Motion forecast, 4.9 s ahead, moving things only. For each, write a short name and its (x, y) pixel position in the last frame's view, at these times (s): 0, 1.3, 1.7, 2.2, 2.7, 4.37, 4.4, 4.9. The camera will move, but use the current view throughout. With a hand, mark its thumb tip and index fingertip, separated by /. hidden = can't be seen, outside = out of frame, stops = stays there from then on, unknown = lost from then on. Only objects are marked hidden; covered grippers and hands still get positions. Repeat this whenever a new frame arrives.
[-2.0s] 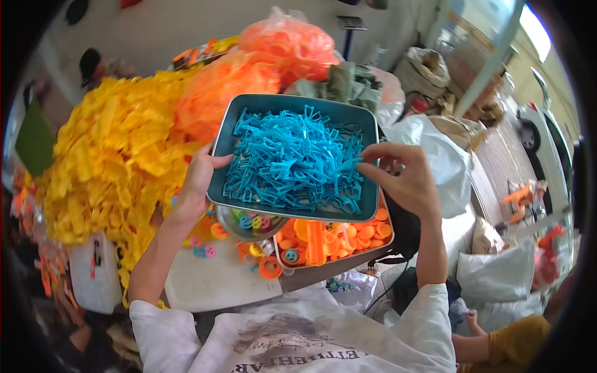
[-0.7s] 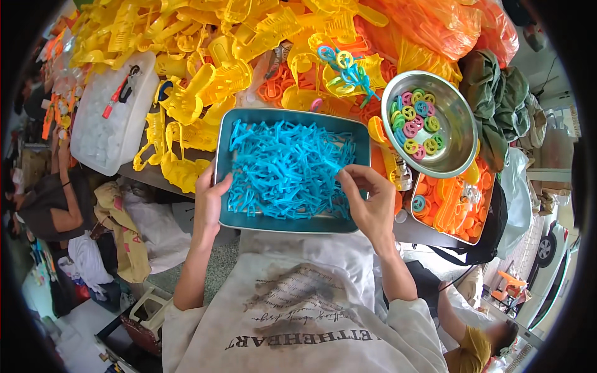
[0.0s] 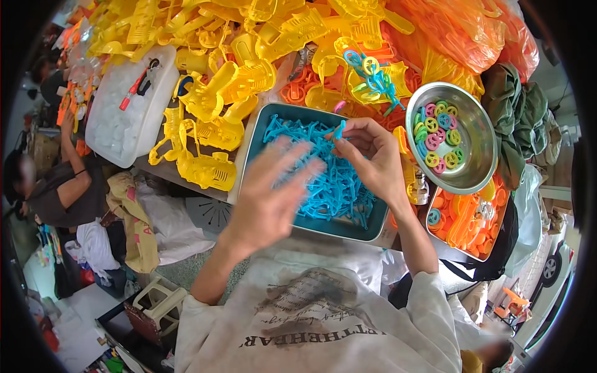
blue plastic toy bicycle frame: (339, 131) (338, 161) (341, 157) (353, 154) (361, 157) (350, 153) (349, 153) (393, 167)
left hand: (285, 185)/(296, 155) (274, 166)/(275, 157) (307, 154)/(307, 148) (331, 147)/(326, 142) (338, 154)/(340, 151) (330, 148)/(333, 145) (329, 150)/(333, 144) (342, 176)/(345, 161)
right hand: (339, 141)/(340, 128) (333, 179)/(343, 179) (333, 178)/(345, 172) (340, 172)/(349, 164) (348, 173)/(357, 166) (354, 154)/(348, 146) (354, 153)/(348, 145) (418, 165)/(400, 156)

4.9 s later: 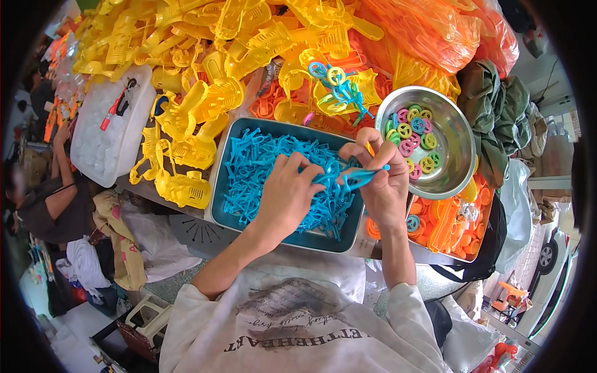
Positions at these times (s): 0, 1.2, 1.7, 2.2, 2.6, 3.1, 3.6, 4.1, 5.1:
blue plastic toy bicycle frame: (360, 178) (382, 141) (381, 141) (377, 138) (380, 139) (380, 141) (333, 163) (324, 163) (322, 170)
left hand: (317, 188)/(319, 173) (347, 171)/(345, 163) (344, 179)/(343, 169) (346, 168)/(350, 163) (337, 181)/(341, 174) (337, 180)/(338, 175) (311, 169)/(313, 167) (304, 164)/(307, 166) (303, 167)/(308, 170)
right hand: (385, 174)/(368, 166) (379, 148)/(382, 133) (379, 147)/(381, 133) (375, 145)/(378, 131) (376, 148)/(381, 133) (372, 150)/(380, 135) (335, 168)/(335, 157) (332, 168)/(332, 157) (330, 174)/(328, 163)

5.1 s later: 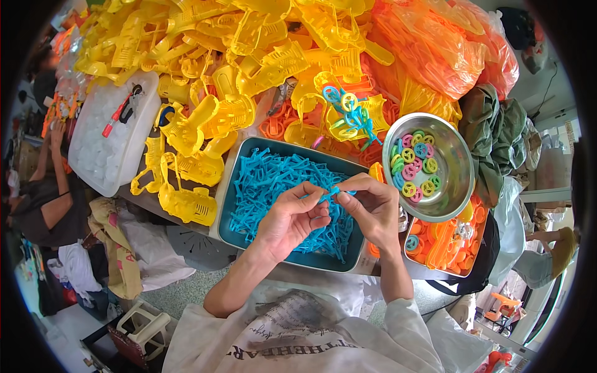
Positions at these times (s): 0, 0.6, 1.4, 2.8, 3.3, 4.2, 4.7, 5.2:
blue plastic toy bicycle frame: (331, 193) (337, 201) (349, 194) (330, 194) (326, 198) (330, 201) (334, 198) (318, 190)
blue plastic toy handlebar piece: hidden hidden hidden hidden (303, 189) (313, 199) (323, 209) hidden
left hand: (313, 190)/(317, 193) (327, 198)/(326, 201) (230, 192)/(226, 181) (285, 210)/(278, 203) (304, 191)/(297, 178) (305, 193)/(307, 189) (317, 212)/(322, 194) (312, 198)/(308, 182)
right hand: (339, 198)/(337, 187) (349, 206)/(347, 198) (336, 200)/(337, 193) (319, 199)/(315, 191) (314, 208)/(310, 199) (315, 210)/(313, 204) (323, 210)/(317, 200) (323, 200)/(323, 186)

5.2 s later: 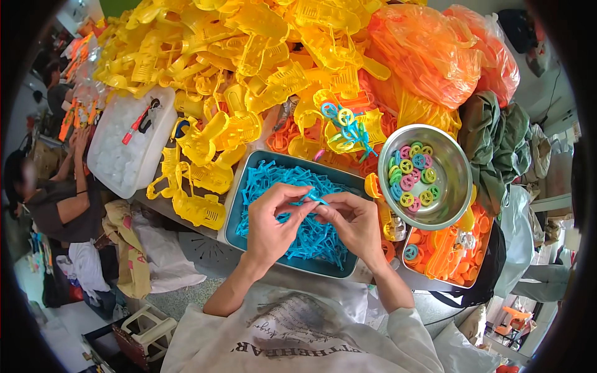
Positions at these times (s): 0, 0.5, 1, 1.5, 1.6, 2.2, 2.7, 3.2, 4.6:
blue plastic toy bicycle frame: (316, 199) (313, 212) (312, 216) (322, 199) (324, 201) (407, 215) (429, 201) (355, 161) (333, 162)
yellow toy wheel: hidden hidden hidden hidden hidden hidden (407, 158) (336, 186) (308, 166)
left hand: (310, 206)/(306, 191) (316, 210)/(321, 203) (313, 214)/(322, 211) (309, 208)/(311, 196) (308, 200)/(311, 192) (390, 188)/(388, 181) (404, 160)/(404, 155) (335, 171)/(333, 166) (307, 166)/(304, 163)
right hand: (320, 208)/(321, 196) (321, 216)/(317, 214) (321, 221)/(316, 224) (337, 199)/(322, 211) (348, 197)/(326, 211) (403, 223)/(415, 211) (428, 208)/(440, 188) (359, 172)/(374, 148) (324, 171)/(323, 161)

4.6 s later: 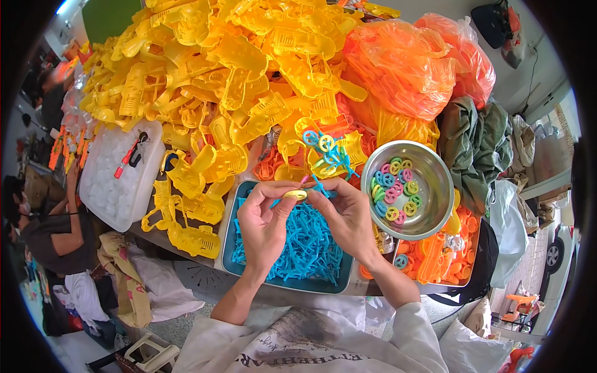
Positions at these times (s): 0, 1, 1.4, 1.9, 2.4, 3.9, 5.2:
blue plastic toy bicycle frame: (318, 187) (317, 194) (306, 205) (306, 202) (312, 195) (443, 199) (321, 186)
yellow toy wheel: (295, 195) (297, 188) (290, 198) (296, 194) (300, 189) (424, 212) (329, 208)
left hand: (294, 195)/(291, 192) (293, 192)/(290, 183) (282, 198)/(284, 185) (290, 196)/(292, 186) (294, 195)/(293, 188) (387, 210)/(393, 203) (297, 178)/(290, 180)
right hand: (310, 197)/(309, 188) (314, 189)/(308, 183) (301, 210)/(306, 199) (303, 205)/(306, 197) (310, 200)/(312, 192) (433, 206)/(434, 193) (325, 196)/(326, 191)

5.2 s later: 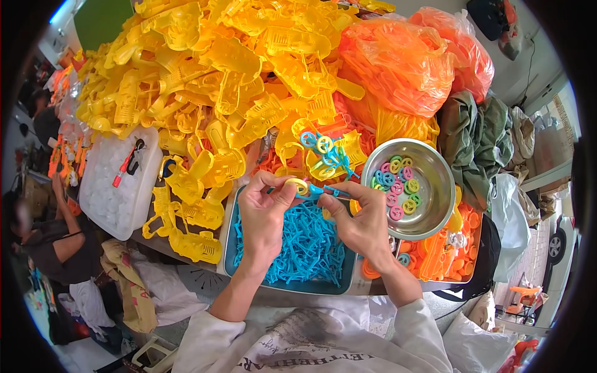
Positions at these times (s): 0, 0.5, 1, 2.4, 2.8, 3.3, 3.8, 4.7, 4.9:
blue plastic toy bicycle frame: (320, 191) (325, 189) (329, 186) (307, 193) (315, 149) (325, 139) (330, 151) stops
yellow toy wheel: (328, 213) (328, 212) (329, 209) (322, 200) (327, 164) (336, 150) (342, 154) stops
yellow toy wheel: (297, 186) (306, 187) (312, 187) (285, 195) (296, 153) (310, 136) (318, 155) stops
left hand: (295, 183)/(289, 185) (298, 184)/(296, 181) (305, 188)/(300, 186) (293, 198)/(286, 191) (300, 160)/(295, 155) (305, 139)/(304, 121) (301, 232)/(303, 222) (291, 218)/(286, 215) (292, 214)/(290, 209)
right hand: (324, 199)/(325, 194) (326, 192)/(322, 188) (331, 185)/(322, 186) (319, 207)/(320, 194) (327, 168)/(332, 158) (337, 148)/(345, 140) (336, 188)/(332, 178) (301, 232)/(298, 212) (310, 226)/(303, 213)

